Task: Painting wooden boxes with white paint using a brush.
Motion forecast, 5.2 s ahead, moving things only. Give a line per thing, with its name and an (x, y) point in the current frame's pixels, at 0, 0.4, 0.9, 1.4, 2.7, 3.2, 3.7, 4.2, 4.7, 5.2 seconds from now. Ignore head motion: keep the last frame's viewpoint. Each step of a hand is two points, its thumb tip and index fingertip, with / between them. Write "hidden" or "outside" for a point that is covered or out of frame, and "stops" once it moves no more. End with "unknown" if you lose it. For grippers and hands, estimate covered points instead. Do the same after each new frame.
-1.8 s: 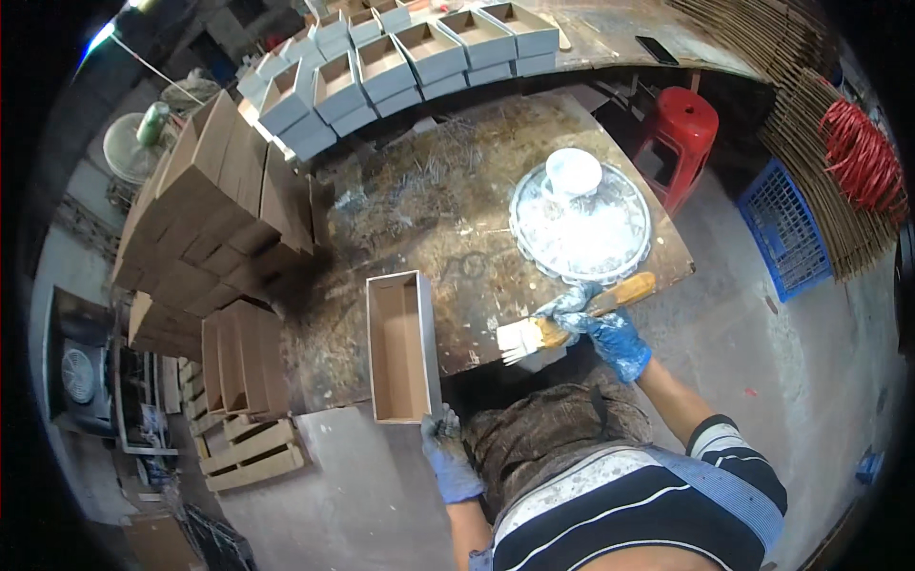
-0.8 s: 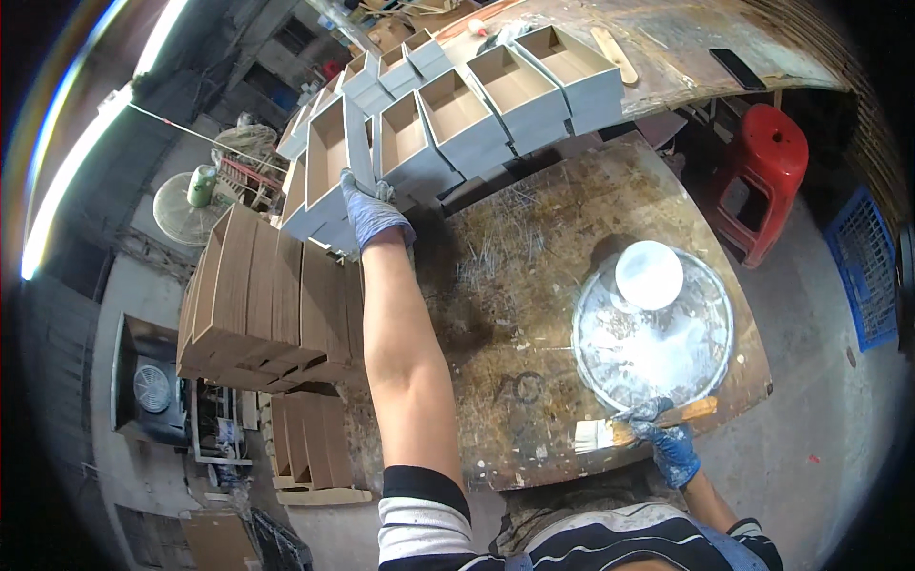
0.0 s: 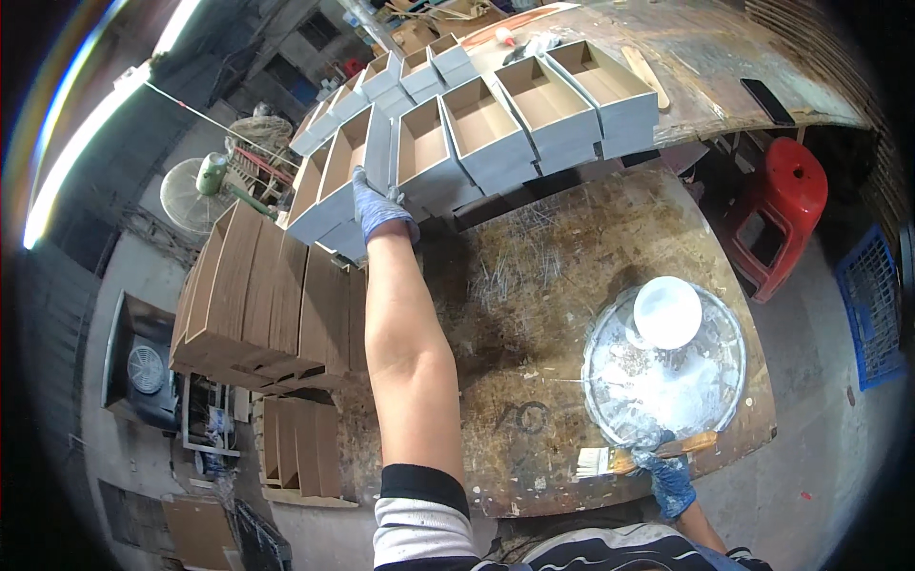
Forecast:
pair of wooden boxes: (282, 444) (282, 444) (282, 444) (282, 444) (282, 441) (356, 497) (481, 447) (483, 447) (482, 458) (481, 450)
paintbrush with yellow wooden handle: (645, 454) (647, 450) (646, 450) (657, 454) (587, 485) (579, 492) (695, 491) (654, 500) (751, 431) (704, 286)
left hand: (354, 167)/(370, 172) (355, 164)/(374, 170) (357, 160)/(381, 171) (376, 215)/(405, 225) (278, 466)/(279, 467) (340, 531)/(339, 531) (473, 492)/(460, 484) (459, 511)/(470, 500) (458, 500)/(450, 473) (486, 441)/(473, 445)
right hand: (640, 457)/(651, 448) (644, 457)/(651, 441) (643, 457)/(654, 440) (656, 459)/(662, 445) (593, 487)/(590, 465) (581, 494)/(579, 471) (710, 492)/(706, 472) (684, 492)/(667, 478) (749, 430)/(750, 401) (693, 295)/(693, 277)

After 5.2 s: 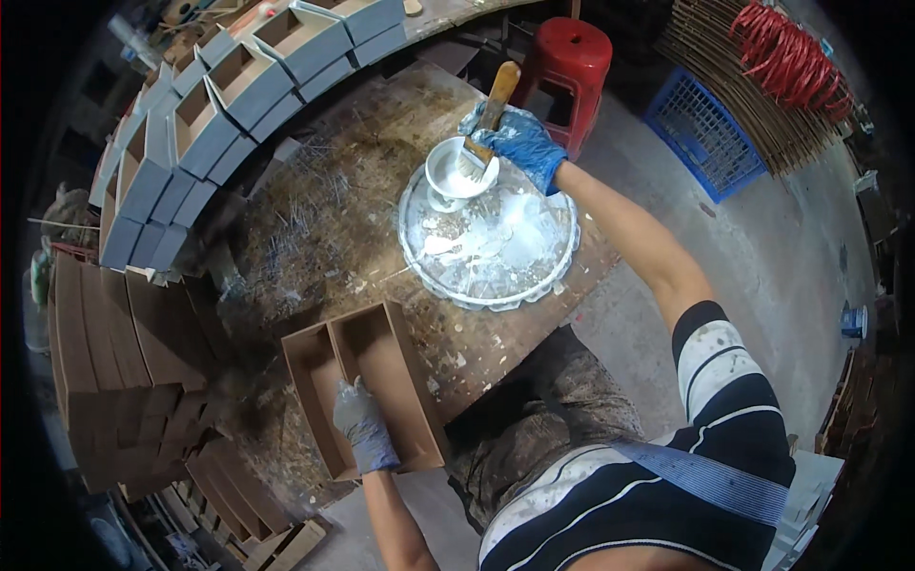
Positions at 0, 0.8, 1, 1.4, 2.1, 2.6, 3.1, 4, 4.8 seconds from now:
pair of wooden boxes: (362, 391) (362, 390) (365, 391) (363, 396) (353, 393) (350, 395) (342, 396) (343, 394) (334, 396)
paintbrush with yellow wooden handle: (486, 126) (519, 117) (504, 129) (513, 189) (364, 302) (368, 343) (288, 231) (453, 481) (421, 418)
left hand: (359, 378)/(351, 390) (360, 377)/(354, 388) (359, 377)/(344, 378) (359, 374)/(347, 384) (340, 371)/(340, 358) (341, 367)/(344, 358) (336, 376)/(341, 364) (340, 375)/(343, 361) (323, 387)/(341, 372)
right hand: (477, 137)/(472, 124) (505, 114)/(509, 103) (496, 145)/(491, 135) (516, 198)/(502, 190) (360, 319)/(345, 287) (355, 360)/(330, 346) (279, 252)/(267, 223) (445, 501)/(404, 506) (418, 450)/(384, 445)

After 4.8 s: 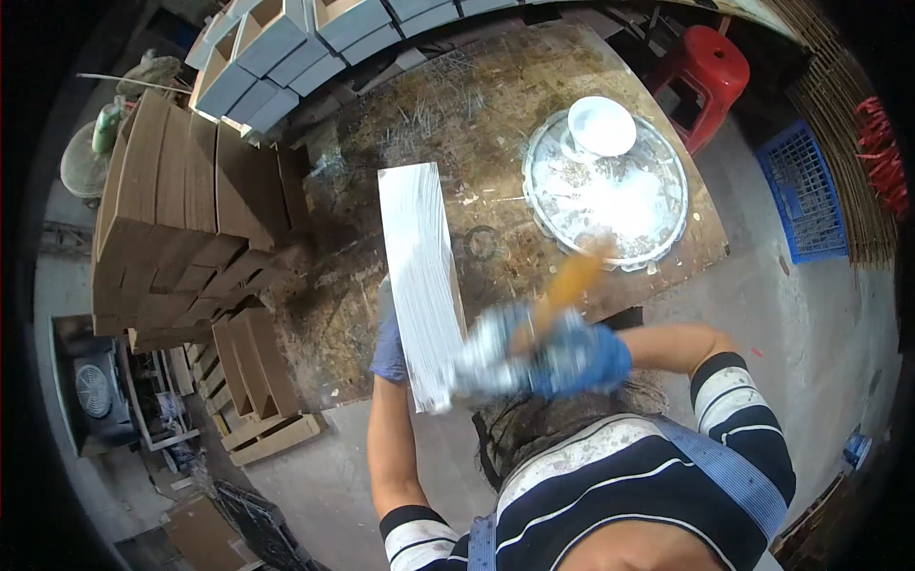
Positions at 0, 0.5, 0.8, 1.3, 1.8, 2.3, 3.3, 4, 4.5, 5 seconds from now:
pair of wooden boxes: (422, 288) (418, 294) (438, 294) (440, 287) (445, 283) (444, 282) (433, 270) (442, 267) (453, 278) (435, 282)
paintbrush with yellow wooden handle: (523, 331) (473, 115) (425, 106) (432, 81) (385, 84) (425, 63) (554, 475) (550, 323) (453, 129) (483, 215)
left hand: (401, 280)/(422, 273) (400, 289)/(424, 281) (404, 292)/(427, 283) (422, 293)/(428, 282) (420, 288)/(432, 280) (418, 280)/(427, 267) (425, 271)/(433, 262) (429, 264)/(437, 254) (433, 267)/(437, 259) (413, 286)/(424, 275)
right hand: (506, 363)/(475, 347) (458, 112)/(457, 97) (413, 103)/(409, 90) (415, 81)/(408, 77) (373, 97)/(374, 84) (391, 113)/(379, 91) (540, 474)/(505, 478) (541, 338)/(531, 299) (447, 140)/(442, 123) (471, 237)/(459, 202)

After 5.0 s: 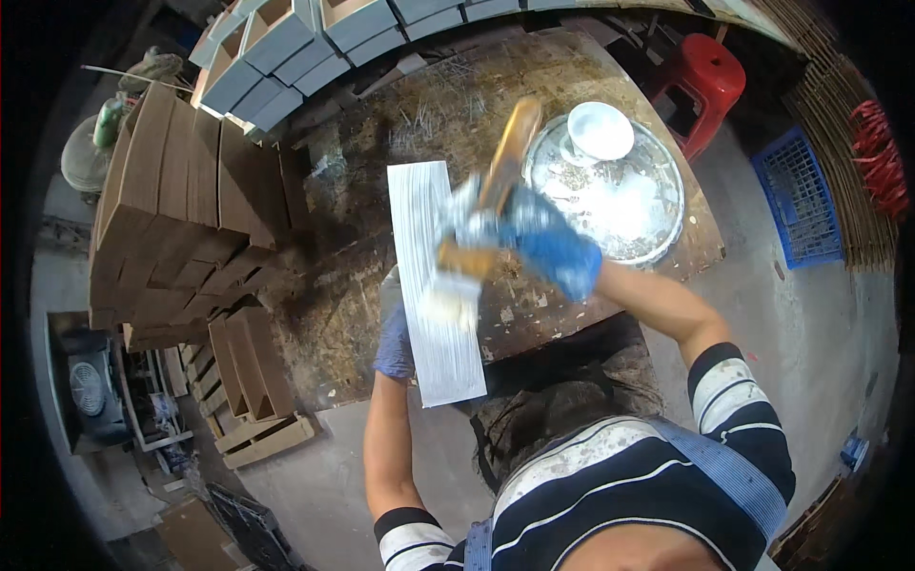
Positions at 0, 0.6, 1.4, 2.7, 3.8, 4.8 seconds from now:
pair of wooden boxes: (435, 284) (457, 270) (478, 258) (445, 279) (444, 271) (446, 293)
paintbrush with yellow wooden handle: (486, 214) (532, 355) (621, 428) (484, 64) (544, 315) (666, 113)
left hand: (412, 287)/(423, 277) (433, 261)/(439, 261) (457, 249)/(455, 251) (424, 281)/(428, 276) (424, 261)/(428, 259) (453, 300)/(445, 290)
right hand: (475, 235)/(463, 201) (537, 374)/(499, 349) (582, 409)/(566, 390) (470, 76)/(465, 65) (499, 306)/(474, 288) (649, 118)/(646, 104)

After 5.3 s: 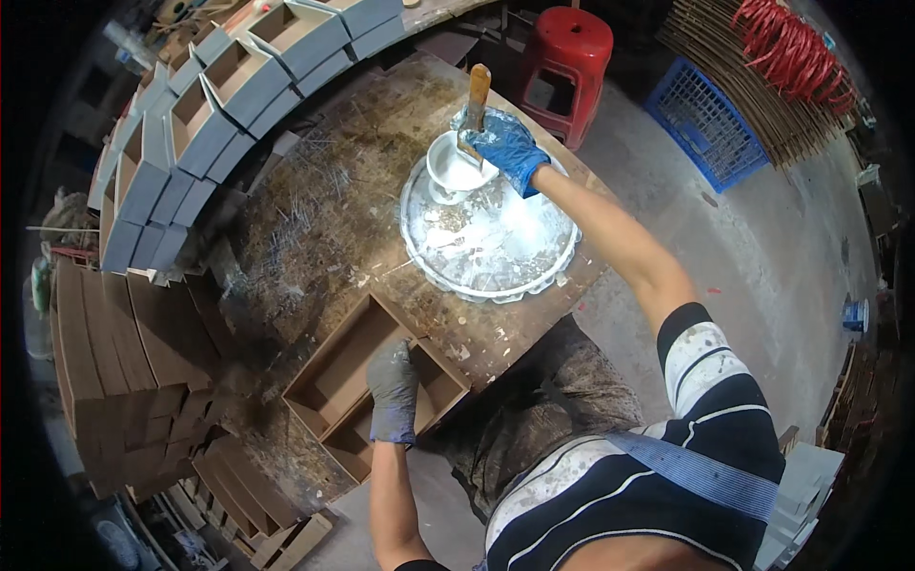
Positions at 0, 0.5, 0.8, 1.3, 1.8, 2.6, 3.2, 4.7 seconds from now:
pair of wooden boxes: (375, 387) (374, 386) (353, 382) (345, 394) (331, 403) (336, 408) (335, 407) (331, 416)
paintbrush with yellow wooden handle: (473, 126) (527, 108) (525, 145) (378, 325) (405, 293) (429, 452) (385, 394) (294, 264)
left hand: (403, 354)/(407, 345) (398, 356)/(402, 345) (351, 366)/(349, 357) (336, 396)/(329, 381) (328, 405)/(319, 394) (334, 411)/(322, 395) (328, 408)/(321, 396) (300, 425)/(306, 403)
right hand: (464, 132)/(467, 125) (516, 109)/(513, 100) (516, 152)/(506, 137) (373, 354)/(349, 310) (397, 325)/(376, 284) (423, 459)/(388, 463) (368, 421)/(338, 409) (282, 264)/(275, 254)

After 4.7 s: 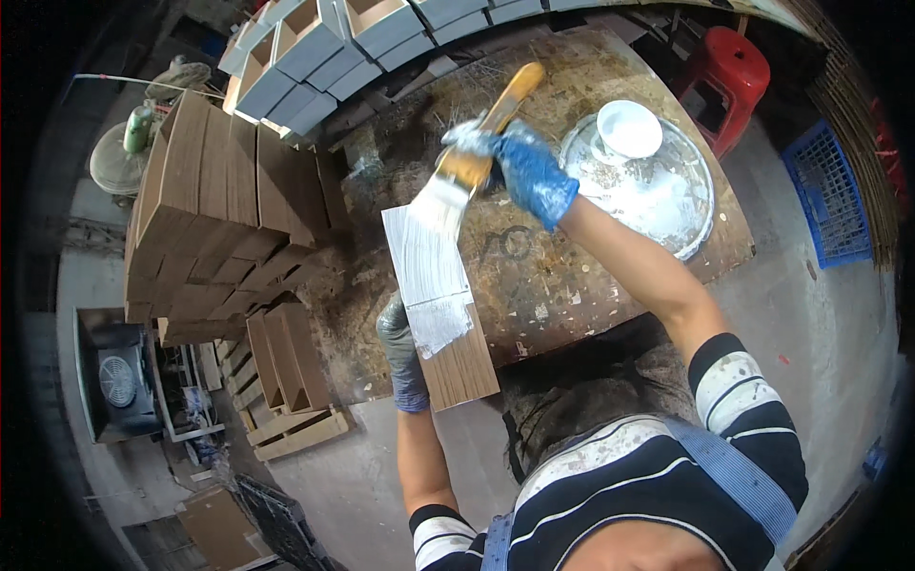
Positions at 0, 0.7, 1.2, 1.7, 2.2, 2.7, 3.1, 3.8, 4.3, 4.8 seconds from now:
pair of wooden boxes: (439, 304) (440, 291) (459, 287) (448, 288) (433, 283) (444, 288) (450, 288) (445, 290) stops
paintbrush with yellow wooden handle: (479, 146) (557, 309) (540, 335) (582, 444) (614, 399) (590, 463) (580, 468) (484, 120) (414, 103) (438, 112)
left hand: (405, 300)/(419, 283) (422, 295)/(416, 282) (441, 284)/(434, 269) (438, 287)/(433, 270) (424, 283)/(417, 265) (432, 287)/(424, 268) (441, 289)/(433, 271) (436, 292)/(429, 273) (434, 294)/(429, 275) (424, 295)/(416, 278)
right hand: (471, 140)/(462, 132) (513, 360)/(486, 356) (527, 398)/(488, 388) (554, 424)/(527, 421) (565, 433)/(537, 426) (568, 434)/(535, 431) (555, 458)/(517, 443) (477, 142)/(467, 113) (398, 127)/(394, 108) (421, 134)/(418, 119)

